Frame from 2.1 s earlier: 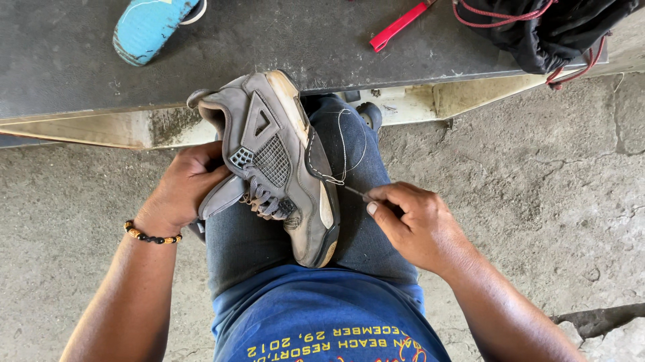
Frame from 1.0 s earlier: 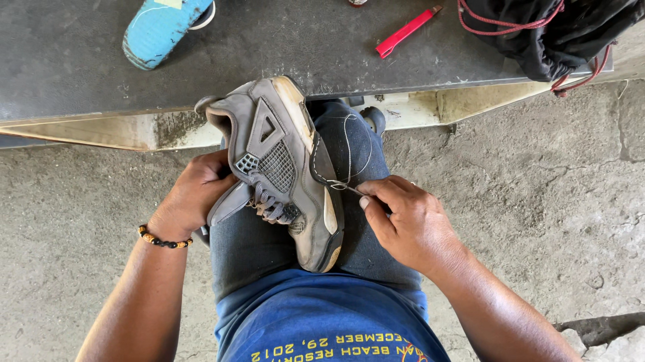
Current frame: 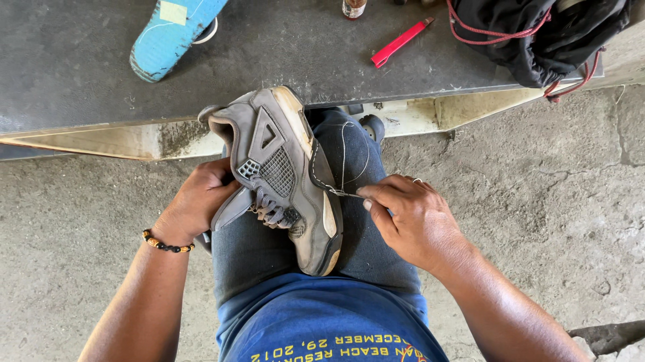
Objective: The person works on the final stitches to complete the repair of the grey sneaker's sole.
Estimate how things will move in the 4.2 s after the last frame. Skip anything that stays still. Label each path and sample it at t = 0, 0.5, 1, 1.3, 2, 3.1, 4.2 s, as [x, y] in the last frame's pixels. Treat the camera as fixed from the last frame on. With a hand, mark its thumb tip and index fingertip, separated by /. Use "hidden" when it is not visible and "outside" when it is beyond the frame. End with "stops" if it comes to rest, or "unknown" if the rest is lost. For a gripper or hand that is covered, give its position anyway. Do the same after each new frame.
stitching awl: [368, 199] [466, 191] [370, 204] [350, 198] [356, 191] [364, 210] [350, 202]
white thread: [348, 176] [383, 175] [354, 179] [337, 193] [337, 190] [356, 189] [356, 189]
left hand: [250, 181]/[262, 178] [251, 200]/[249, 202] [248, 192]/[249, 191] [250, 186]/[243, 190] [205, 173]/[199, 183] [296, 216]/[311, 195] [296, 233]/[310, 213]
right hand: [367, 206]/[359, 200] [485, 213]/[456, 179] [374, 205]/[384, 235] [320, 217]/[351, 198] [338, 216]/[346, 198] [375, 223]/[355, 203] [361, 214]/[345, 211]

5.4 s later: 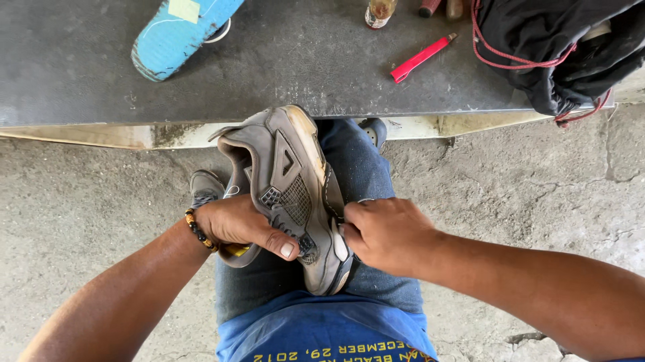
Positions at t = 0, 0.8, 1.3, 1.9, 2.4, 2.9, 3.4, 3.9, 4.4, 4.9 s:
grey sneaker: [294, 199] [315, 223] [313, 218] [313, 215] [312, 213] [300, 219] [311, 222] [316, 227] [314, 224] [311, 221]
stitching awl: [347, 220] [384, 234] [377, 235] [375, 236] [391, 231] [407, 245] [389, 238] [395, 229] [407, 256] [378, 267]
white thread: [361, 201] [361, 201] [372, 210] [369, 203] [365, 205] [368, 215] [370, 212] [373, 215] [372, 226] [366, 222]
left hand: [314, 259]/[328, 238] [250, 212]/[250, 208] [268, 180]/[274, 178] [296, 205]/[299, 207] [263, 212]/[267, 213] [244, 202]/[251, 202] [209, 205]/[218, 203] [261, 231]/[258, 214] [278, 255]/[284, 224] [288, 208]/[281, 164]
right hand: [345, 231]/[354, 239] [380, 245]/[386, 248] [375, 243]/[381, 246] [372, 250]/[381, 254] [367, 250]/[407, 244] [402, 245]/[400, 280] [351, 273]/[385, 262] [405, 242]/[390, 229] [411, 268]/[402, 261] [356, 276]/[366, 259]

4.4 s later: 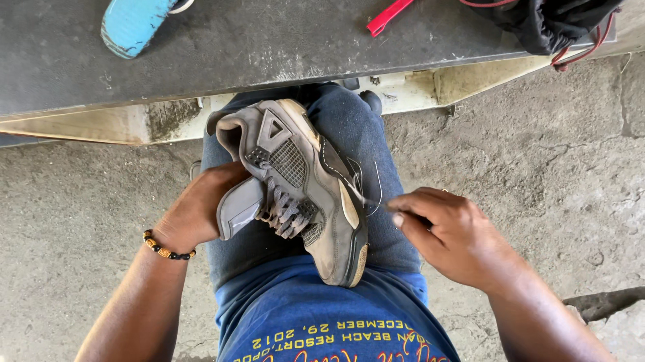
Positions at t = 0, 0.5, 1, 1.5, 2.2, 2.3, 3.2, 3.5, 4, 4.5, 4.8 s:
stitching awl: [393, 209] [367, 226] [390, 200] [387, 207] [392, 215] [400, 202] [396, 184] [452, 238] [378, 194] [368, 193] [366, 190]
white thread: [361, 188] [356, 186] [362, 186] [363, 188] [362, 187] [361, 186] [360, 181] [388, 205] [358, 179] [349, 181] [349, 185]
left hand: [262, 219]/[268, 190] [269, 172]/[260, 129] [258, 180]/[257, 159] [258, 179]/[257, 162] [257, 176]/[255, 160] [257, 174]/[256, 159] [258, 174]/[255, 162] [260, 176]/[257, 160] [145, 186]/[138, 206] [239, 192]/[227, 192] [208, 163]/[174, 185]
right hand: [397, 220]/[388, 215] [345, 237]/[355, 219] [389, 211]/[375, 205] [388, 218]/[379, 205] [397, 223]/[386, 218] [386, 220]/[384, 204] [384, 199]/[378, 201] [451, 255]/[438, 261] [365, 200]/[361, 167] [341, 217]/[369, 197] [334, 211]/[373, 203]

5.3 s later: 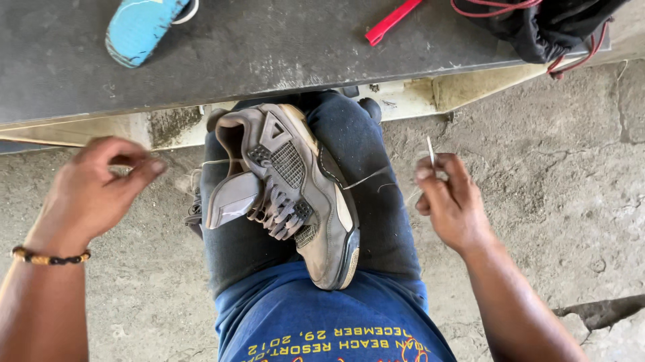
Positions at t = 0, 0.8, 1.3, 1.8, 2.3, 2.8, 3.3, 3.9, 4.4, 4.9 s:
grey sneaker: [291, 191] [293, 188] [294, 187] [290, 183] [286, 178] [287, 179] [299, 193] stops
stitching awl: [435, 171] [380, 213] [380, 212] [369, 209] [358, 212] [352, 206] [372, 194] [358, 193] [355, 191] [380, 194]
white thread: [365, 180] [353, 180] [353, 180] [353, 180] [353, 180] [353, 180] [353, 180] [346, 173] [348, 172] [355, 179]
left hand: [166, 171]/[151, 168] [291, 207]/[318, 186] [291, 208]/[319, 186] [285, 219]/[298, 219] [284, 218]/[292, 224] [301, 218]/[323, 199] [240, 164]/[230, 166] [247, 163]/[254, 162] [271, 164]/[281, 161] [279, 176]/[291, 168]
right hand: [426, 177]/[421, 176] [388, 228]/[370, 206] [390, 227]/[372, 210] [384, 217]/[361, 213] [367, 218]/[354, 218] [349, 218]/[361, 218] [369, 204]/[369, 202] [357, 198]/[361, 208] [361, 205]/[361, 206] [357, 213]/[390, 207]

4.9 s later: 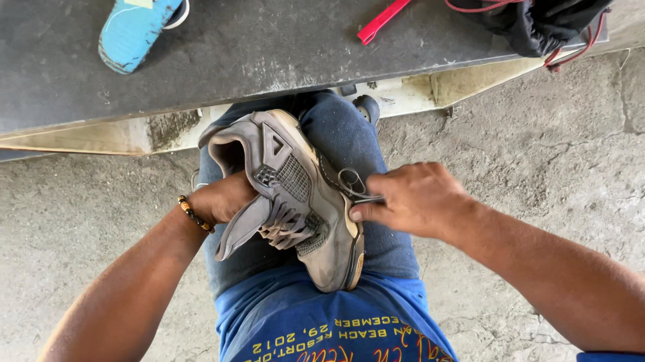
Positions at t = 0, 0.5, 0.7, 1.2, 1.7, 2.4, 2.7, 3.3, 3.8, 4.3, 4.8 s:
stitching awl: [375, 199] [412, 245] [436, 203] [375, 213] [374, 214] [380, 217] [377, 209] [584, 190] [393, 204] [381, 212] [368, 210]
white thread: [351, 184] [365, 198] [368, 193] [358, 193] [358, 195] [359, 194] [357, 191] [423, 178] [358, 205] [348, 201] [347, 202]
left hand: [275, 182]/[288, 174] [271, 191]/[288, 177] [264, 190]/[282, 173] [193, 182]/[183, 186] [251, 225]/[259, 199] [252, 225]/[248, 210] [253, 224]/[244, 213] [177, 179]/[180, 168] [238, 210]/[243, 196] [198, 191]/[210, 184] [236, 210]/[248, 194]
right hand: [352, 218]/[386, 211] [413, 210]/[410, 245] [410, 218]/[413, 221] [359, 233]/[365, 231] [378, 220]/[366, 216] [385, 223]/[375, 216] [386, 221]/[376, 216] [586, 222]/[577, 134] [381, 217]/[380, 233] [362, 231]/[366, 202] [337, 239]/[361, 216]

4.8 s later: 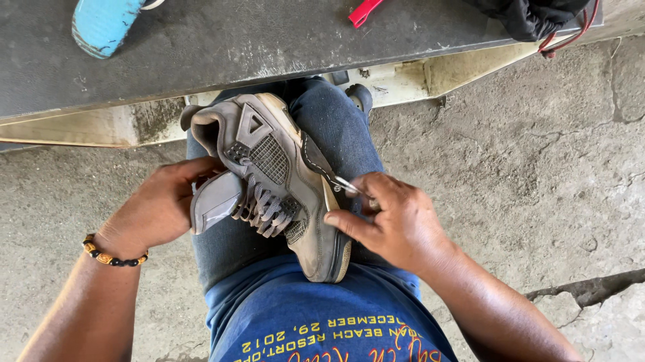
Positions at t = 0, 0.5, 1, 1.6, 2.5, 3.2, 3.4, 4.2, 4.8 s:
stitching awl: [362, 195] [371, 202] [365, 184] [370, 187] [369, 187] [354, 192] [348, 189] [384, 226] [368, 212]
white thread: [340, 187] [361, 172] [352, 167] [354, 176] [341, 185] [337, 189] [335, 184] [350, 192] [350, 192]
left hand: [225, 197]/[238, 181] [232, 200]/[242, 177] [236, 190]/[245, 171] [238, 194]/[247, 174] [231, 205]/[232, 201] [193, 164]/[164, 192] [187, 164]/[153, 192] [276, 213]/[307, 193] [277, 202]/[307, 180]
right hand: [330, 225]/[354, 202] [378, 218]/[368, 204] [364, 193]/[355, 183] [371, 195]/[362, 191] [361, 191]/[364, 213] [324, 214]/[359, 207] [322, 211]/[351, 200] [379, 247]/[365, 217] [384, 228]/[360, 210]

